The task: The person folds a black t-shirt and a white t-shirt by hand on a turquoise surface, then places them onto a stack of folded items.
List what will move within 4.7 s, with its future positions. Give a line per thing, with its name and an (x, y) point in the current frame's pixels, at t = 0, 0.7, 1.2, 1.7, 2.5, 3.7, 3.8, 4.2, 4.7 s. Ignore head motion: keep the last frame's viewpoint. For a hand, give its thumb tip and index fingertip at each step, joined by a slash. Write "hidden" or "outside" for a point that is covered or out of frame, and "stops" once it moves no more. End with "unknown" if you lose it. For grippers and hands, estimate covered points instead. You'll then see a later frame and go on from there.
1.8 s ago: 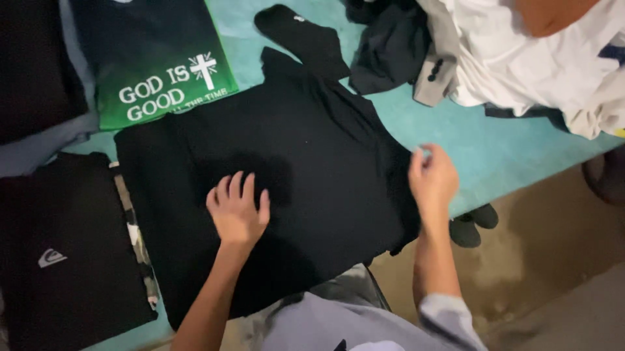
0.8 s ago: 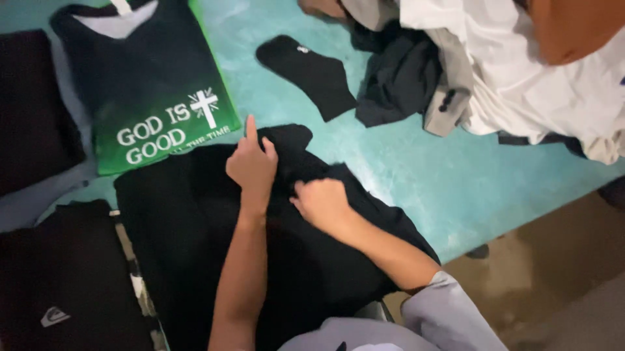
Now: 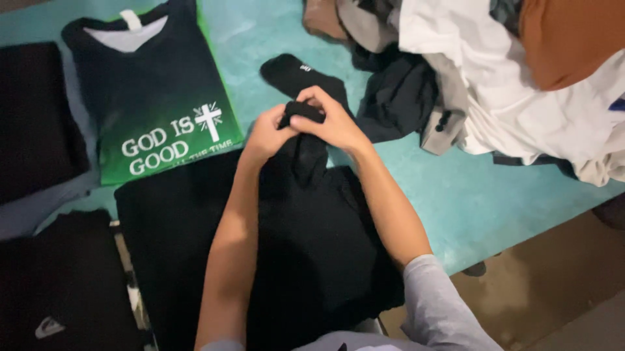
black t-shirt: (273, 249) (286, 223) (276, 210) (271, 216) (255, 174) (255, 181) (256, 185) (256, 197) (255, 194)
left hand: (298, 127)/(299, 114) (297, 94)/(278, 58) (255, 185)/(243, 162) (156, 169)/(134, 160) (120, 123)/(104, 114) (183, 293)/(186, 278) (184, 303)/(188, 289) (183, 328)/(184, 301) (186, 318)/(170, 323)
right hand: (296, 123)/(301, 106) (344, 70)/(351, 47) (350, 172)/(352, 148) (352, 113)/(363, 103) (333, 39)/(343, 25) (414, 254)/(400, 244) (418, 254)/(409, 245) (410, 255)/(404, 246) (421, 254)/(412, 251)

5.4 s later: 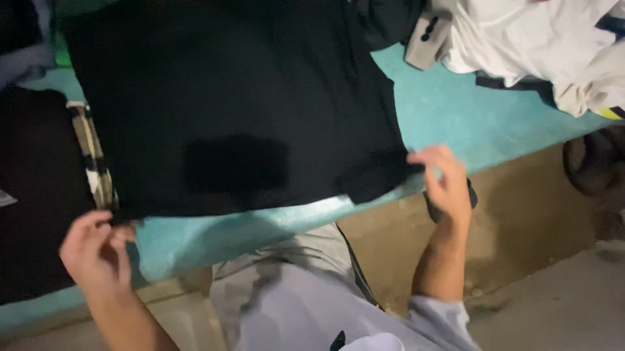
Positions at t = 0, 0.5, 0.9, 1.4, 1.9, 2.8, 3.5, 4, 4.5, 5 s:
black t-shirt: (244, 107) (241, 71) (242, 71) (239, 72) (258, 99) (248, 95) (256, 112) (255, 108) (259, 107) (253, 110)
left hand: (108, 228)/(107, 220) (122, 133)/(98, 121) (126, 134)/(102, 131) (129, 149)/(113, 152) (136, 171)/(129, 180) (132, 196)/(107, 186) (145, 204)/(136, 210) (140, 172)/(131, 175) (103, 174)/(99, 174) (133, 191)/(111, 192)
right hand: (425, 163)/(414, 157) (390, 85)/(394, 75) (401, 112)/(398, 108) (404, 105)/(401, 107) (413, 126)/(419, 135) (417, 133)/(421, 124) (420, 136)/(424, 139) (386, 85)/(397, 85) (392, 71)/(402, 66) (424, 120)/(428, 112)

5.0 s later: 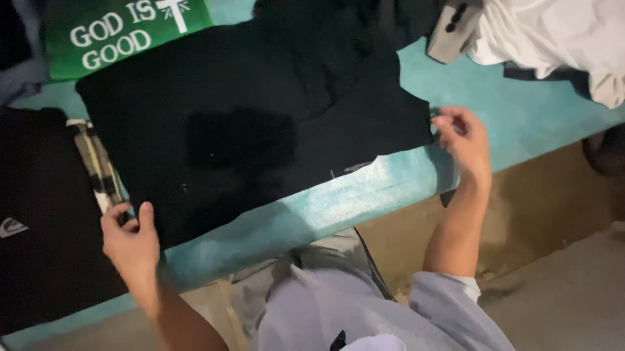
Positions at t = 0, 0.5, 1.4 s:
black t-shirt: (259, 119) (257, 112) (278, 150)
left hand: (145, 204)/(124, 205) (146, 206)/(125, 193) (182, 146)/(168, 133)
right hand: (435, 120)/(440, 111) (427, 129)/(427, 116) (380, 94)/(383, 87)

